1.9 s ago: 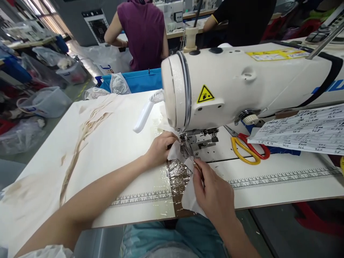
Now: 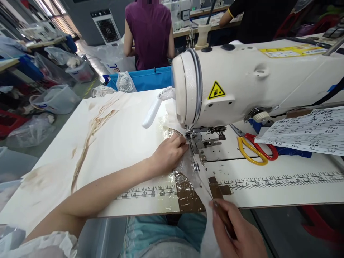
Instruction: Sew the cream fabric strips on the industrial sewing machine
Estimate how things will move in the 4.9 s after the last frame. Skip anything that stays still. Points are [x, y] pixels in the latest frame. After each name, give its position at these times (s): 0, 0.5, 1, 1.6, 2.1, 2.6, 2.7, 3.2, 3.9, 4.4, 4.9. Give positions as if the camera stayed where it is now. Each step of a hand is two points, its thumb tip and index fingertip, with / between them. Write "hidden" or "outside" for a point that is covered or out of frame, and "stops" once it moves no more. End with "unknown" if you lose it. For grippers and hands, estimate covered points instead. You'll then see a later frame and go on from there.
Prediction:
sheer cream fabric piece: [195, 176] [205, 185] [206, 184] [201, 184] [199, 184] [194, 184] [193, 182] [190, 178] [178, 175] [178, 168] [185, 165]
wooden-handled awl: [216, 205] hidden hidden [221, 211] [219, 195] [210, 178] [209, 176] [204, 168] [179, 180] [173, 188] [200, 164]
left hand: [185, 149]/[188, 149] [185, 158]/[191, 152] [181, 155]/[190, 147] [182, 152]/[189, 145] [180, 148]/[189, 147] [180, 149]/[187, 145] [180, 149]/[187, 144] [182, 151]/[186, 146] [184, 153]/[187, 147] [188, 143]/[185, 145] [185, 140]/[185, 144]

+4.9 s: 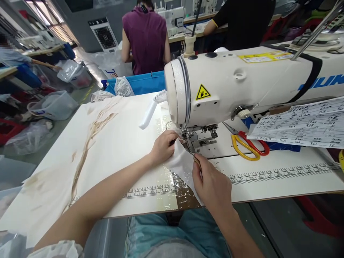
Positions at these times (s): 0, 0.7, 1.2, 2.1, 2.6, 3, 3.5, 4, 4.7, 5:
sheer cream fabric piece: [182, 163] [181, 162] [182, 162] [182, 160] [183, 160] [183, 159] [183, 159] [183, 159] [185, 173] [191, 183]
wooden-handled awl: [196, 161] [195, 159] [194, 158] [195, 158] [194, 157] [195, 157] [195, 157] [195, 157] [199, 175] [213, 198]
left hand: [182, 139]/[181, 143] [182, 139]/[182, 143] [184, 141]/[182, 143] [182, 140]/[181, 143] [179, 140]/[181, 142] [182, 141]/[182, 143] [180, 142]/[183, 142] [179, 139]/[180, 142] [177, 147]/[187, 148] [181, 154]/[186, 148]
right hand: [198, 163]/[194, 156] [198, 162]/[195, 155] [197, 161]/[194, 155] [198, 161]/[195, 155] [197, 160]/[194, 154] [197, 161]/[195, 154] [197, 160]/[194, 153] [198, 160]/[195, 154] [202, 181]/[199, 171] [211, 205]/[209, 195]

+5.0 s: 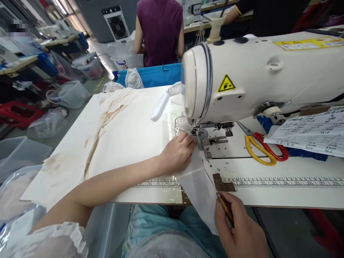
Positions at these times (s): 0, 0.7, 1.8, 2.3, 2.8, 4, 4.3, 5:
sheer cream fabric piece: [197, 181] [195, 179] [196, 175] [195, 169] [187, 160] [183, 135] [181, 133] [178, 127]
wooden-handled awl: [220, 198] [210, 187] [207, 177] [203, 169] [200, 164] [228, 176] [227, 174] [197, 173]
left hand: [189, 151]/[195, 145] [188, 155]/[196, 145] [192, 160]/[197, 145] [192, 161]/[197, 148] [183, 147]/[191, 139] [194, 164]/[197, 150] [195, 164]/[197, 150] [192, 154]/[190, 148]
right hand: [218, 205]/[216, 195] [212, 194]/[208, 183] [210, 183]/[205, 174] [208, 176]/[201, 168] [201, 170]/[197, 164] [218, 178]/[221, 172] [217, 177]/[224, 170] [192, 169]/[188, 163]

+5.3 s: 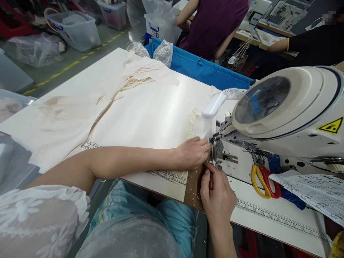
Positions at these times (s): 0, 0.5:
wooden-handled awl: [211, 177] [208, 163]
right hand: [209, 171]/[206, 165] [208, 166]/[208, 158]

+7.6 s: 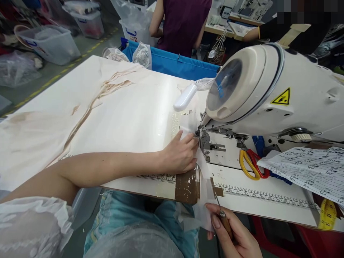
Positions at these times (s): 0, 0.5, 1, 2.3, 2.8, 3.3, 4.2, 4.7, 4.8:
wooden-handled awl: hidden [208, 205] [210, 209] hidden hidden [209, 161] stops
sheer cream fabric piece: [204, 179] [193, 184] [195, 180] [203, 180] [197, 175] [200, 162] stops
left hand: [196, 159]/[197, 146] [193, 151]/[192, 146] [194, 148]/[193, 143] [195, 150]/[194, 145] [195, 136]/[194, 139] stops

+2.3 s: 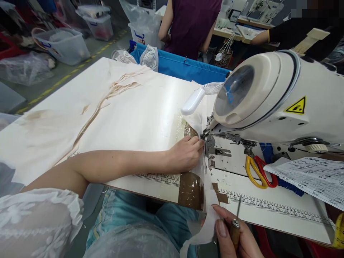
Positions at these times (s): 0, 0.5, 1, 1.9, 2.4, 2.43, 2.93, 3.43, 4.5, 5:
sheer cream fabric piece: [207, 185] [201, 179] [205, 166] [204, 165] [203, 165] [203, 166] [203, 165] [204, 164] [205, 183] [206, 186]
left hand: [200, 154]/[199, 149] [200, 140]/[199, 142] [203, 141]/[200, 143] [202, 139]/[199, 143] [202, 140]/[199, 143] [202, 140]/[199, 143] [203, 142]/[199, 142] [203, 140]/[199, 142] [196, 155]/[203, 152] [193, 149]/[203, 146]

